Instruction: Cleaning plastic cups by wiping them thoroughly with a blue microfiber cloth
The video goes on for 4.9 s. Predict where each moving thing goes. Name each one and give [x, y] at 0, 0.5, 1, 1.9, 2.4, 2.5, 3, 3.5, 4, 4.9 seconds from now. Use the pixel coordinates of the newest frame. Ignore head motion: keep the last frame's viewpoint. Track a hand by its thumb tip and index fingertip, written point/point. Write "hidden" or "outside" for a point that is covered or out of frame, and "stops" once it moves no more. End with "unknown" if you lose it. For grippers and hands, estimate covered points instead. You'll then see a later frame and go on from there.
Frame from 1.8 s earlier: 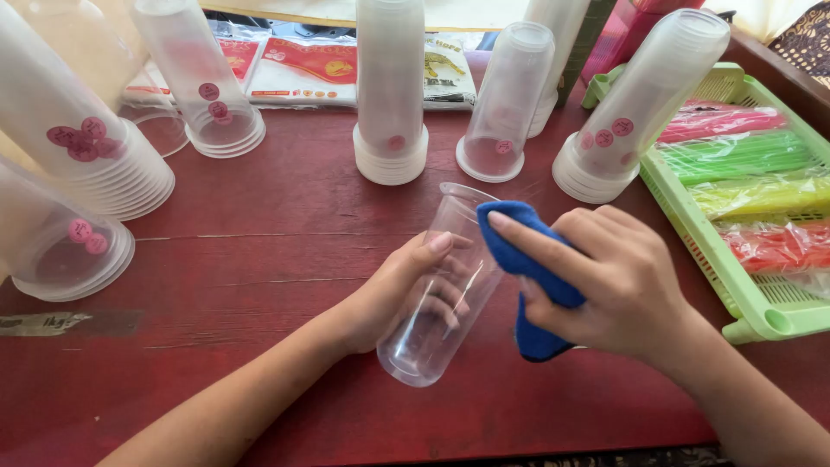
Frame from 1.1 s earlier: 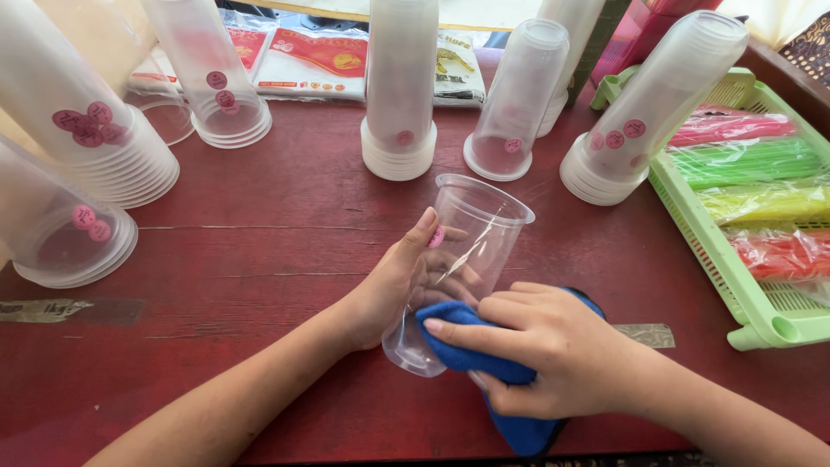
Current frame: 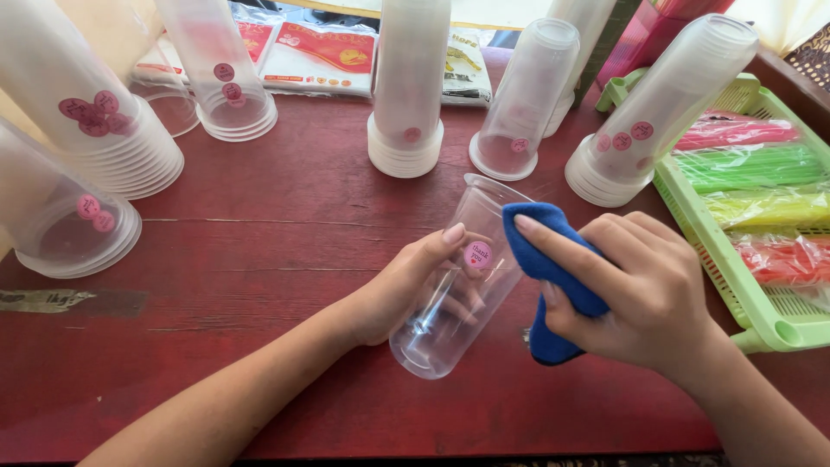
clear plastic cup with pink sticker: [459, 278] [461, 269] [462, 267] [454, 242] [471, 268] [466, 256] [475, 258] [462, 242] [459, 245] [469, 289]
blue microfiber cloth: [551, 279] [513, 331] [499, 369] [631, 179] [546, 210] [515, 203] [518, 219] [501, 194] [518, 212] [540, 285]
left hand: [461, 228]/[492, 258] [446, 215]/[479, 256] [446, 217]/[481, 240] [458, 220]/[462, 198] [487, 289]/[484, 184] [484, 282]/[473, 182] [491, 305]/[473, 195] [478, 282]/[447, 181] [479, 281]/[457, 187] [488, 330]/[488, 232]
right hand: [551, 268]/[526, 222] [490, 329]/[456, 289] [471, 376]/[426, 340] [671, 155]/[687, 130] [610, 247]/[585, 210] [584, 303]/[542, 239] [563, 257]/[538, 229] [557, 356]/[528, 210] [583, 284]/[535, 260] [568, 316]/[558, 343]

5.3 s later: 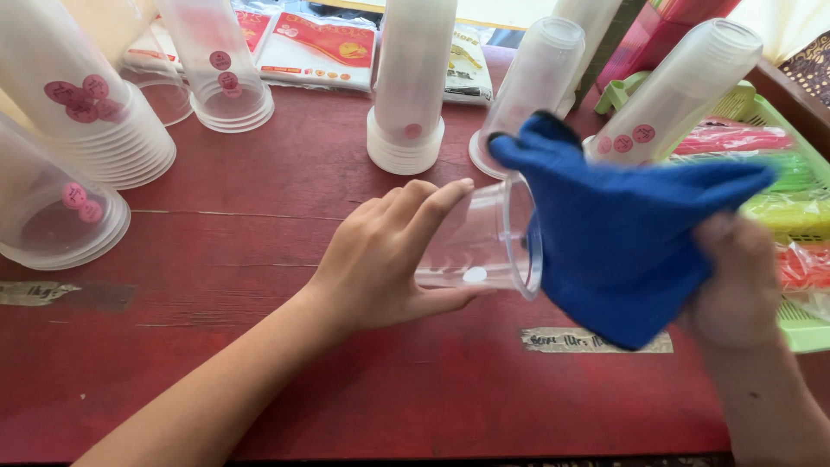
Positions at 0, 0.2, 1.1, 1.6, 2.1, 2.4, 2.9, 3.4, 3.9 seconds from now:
clear plastic cup with pink sticker: [469, 241] [467, 225] [460, 263] [482, 294] [457, 245] [467, 269] [467, 252] [469, 234] [458, 242]
blue microfiber cloth: [622, 233] [652, 209] [510, 282] [513, 339] [505, 281] [491, 310] [482, 299] [495, 264] [486, 270]
left hand: [481, 288]/[466, 186] [480, 269]/[446, 170] [488, 302]/[495, 224] [490, 281]/[529, 270] [488, 291]/[468, 191] [494, 311]/[496, 230] [491, 313]/[478, 206] [416, 195]/[397, 155] [401, 176]/[414, 207]
right hand: [688, 221]/[671, 211] [767, 131]/[702, 84] [534, 349]/[500, 319] [492, 396]/[488, 343] [525, 340]/[507, 275] [488, 375]/[466, 294] [475, 360]/[461, 282] [506, 284]/[503, 277] [493, 299]/[487, 279]

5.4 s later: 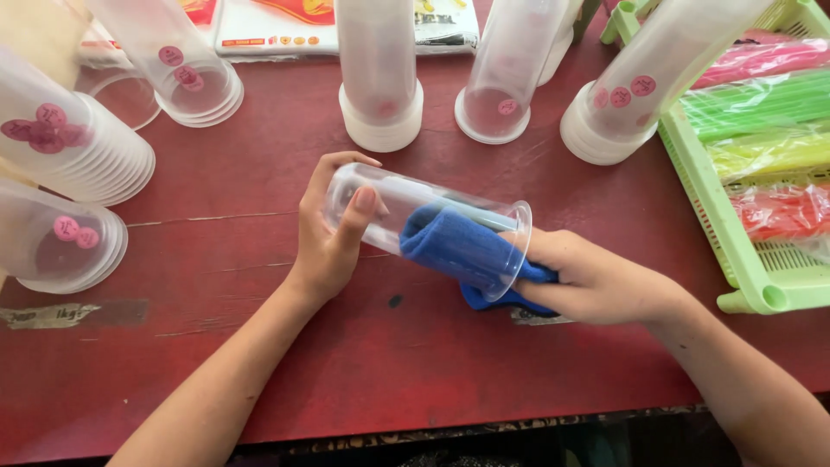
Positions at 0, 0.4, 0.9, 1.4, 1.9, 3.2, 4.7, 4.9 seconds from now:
clear plastic cup with pink sticker: [431, 230] [439, 231] [448, 195] [448, 219] [454, 207] [441, 166] [439, 225] [445, 224]
blue microfiber cloth: [464, 253] [475, 241] [496, 204] [491, 233] [507, 218] [564, 165] [531, 246] [532, 245]
left hand: [372, 189]/[375, 163] [376, 215]/[376, 167] [374, 173]/[387, 146] [400, 226]/[383, 155] [406, 228]/[390, 155] [380, 198]/[357, 144] [385, 226]/[368, 165] [394, 229]/[374, 165]
right hand: [510, 289]/[473, 272] [500, 233]/[488, 223] [524, 218]/[523, 199] [530, 217]/[516, 216] [559, 186]/[531, 180] [592, 231]/[610, 177] [543, 269]/[520, 278] [544, 265]/[525, 290]

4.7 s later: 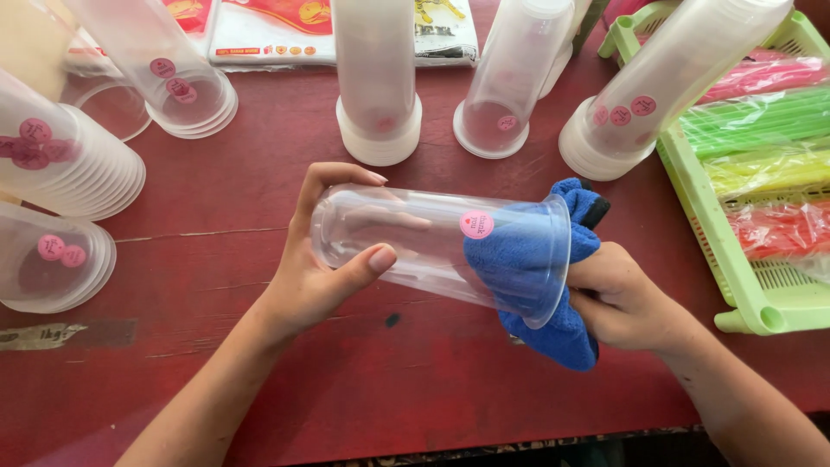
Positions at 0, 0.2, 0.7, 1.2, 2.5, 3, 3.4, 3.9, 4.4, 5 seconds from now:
clear plastic cup with pink sticker: [444, 249] [449, 248] [460, 255] [463, 260] [516, 337] [530, 342] [521, 331] [518, 332] [503, 324] [486, 306]
blue microfiber cloth: [534, 266] [536, 266] [522, 272] [515, 273] [470, 326] [483, 324] [480, 313] [476, 316] [469, 313] [463, 297]
left hand: [389, 251]/[371, 186] [398, 254]/[376, 186] [410, 266]/[388, 198] [417, 274]/[393, 205] [476, 352]/[459, 274] [474, 365]/[468, 279] [461, 289]/[455, 269] [446, 294]/[449, 271] [428, 302]/[434, 258] [405, 249]/[430, 213]
right hand: [546, 290]/[523, 298] [548, 287]/[528, 311] [536, 292]/[546, 311] [530, 301]/[512, 310] [528, 360]/[487, 350] [523, 374]/[494, 365] [488, 335]/[446, 325] [492, 362]/[447, 343] [525, 347]/[510, 346] [513, 342]/[460, 329]

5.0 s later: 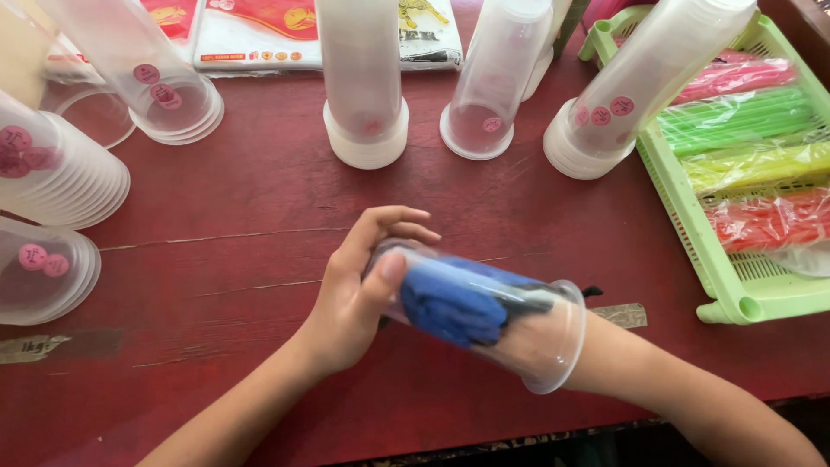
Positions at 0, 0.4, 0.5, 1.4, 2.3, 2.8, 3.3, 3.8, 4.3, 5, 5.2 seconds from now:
clear plastic cup with pink sticker: [480, 309] [472, 319] [468, 320] [502, 330] [452, 339] [430, 299] [485, 340] [494, 337] [476, 309] [477, 308] [475, 298]
blue microfiber cloth: [456, 301] [454, 313] [461, 313] [471, 314] [493, 331] [472, 294] [464, 338] [464, 331] [455, 294] [454, 295] [458, 286]
left hand: [399, 255]/[423, 218] [393, 260]/[422, 262] [386, 271]/[417, 261] [429, 305]/[438, 260] [329, 393]/[357, 269] [360, 206]/[389, 231] [429, 300]/[441, 290] [425, 307]/[447, 283] [423, 276]/[423, 240] [403, 272]/[417, 255] [391, 276]/[410, 246]
right hand: [507, 344]/[454, 333] [483, 352]/[432, 336] [506, 358]/[487, 358] [486, 355]/[456, 317] [561, 356]/[549, 366] [508, 303]/[474, 309] [505, 329]/[476, 335] [505, 358]/[465, 365] [462, 339]/[437, 326] [481, 333]/[460, 333] [491, 325]/[474, 332]

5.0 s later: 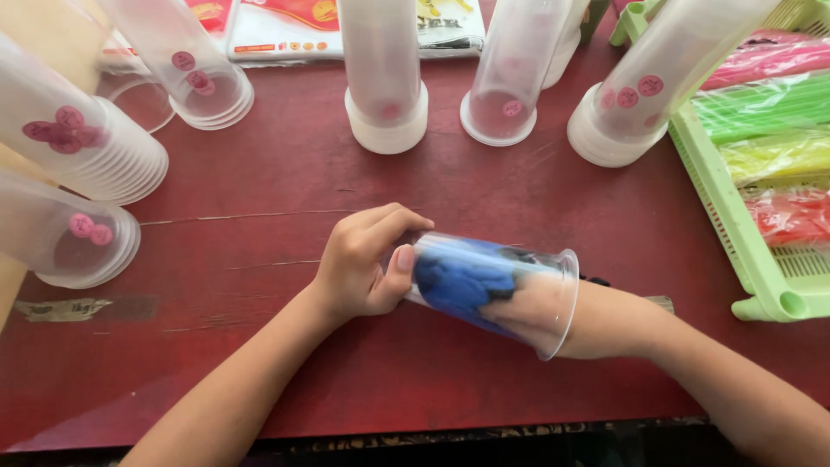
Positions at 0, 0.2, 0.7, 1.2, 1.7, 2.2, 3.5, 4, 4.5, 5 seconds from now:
clear plastic cup with pink sticker: [488, 288] [486, 278] [485, 269] [475, 265] [430, 227] [407, 192] [399, 134] [384, 168] [398, 179] [398, 177]
blue microfiber cloth: [467, 278] [471, 269] [473, 264] [496, 274] [547, 251] [562, 212] [573, 190] [701, 162] [667, 174] [718, 158]
left hand: [413, 248]/[430, 235] [401, 251]/[423, 225] [407, 239]/[426, 219] [387, 262]/[400, 210] [346, 224]/[356, 185] [326, 198]/[333, 169] [394, 209]/[376, 164] [414, 234]/[397, 179] [423, 249]/[403, 191] [424, 247]/[405, 179]
right hand: [493, 316]/[472, 316] [504, 308]/[486, 315] [502, 294]/[483, 297] [531, 278]/[494, 271] [554, 225]/[512, 214] [590, 219]/[575, 202] [609, 197]/[594, 173] [710, 225]/[741, 170] [661, 230]/[670, 199] [669, 237]/[702, 188]

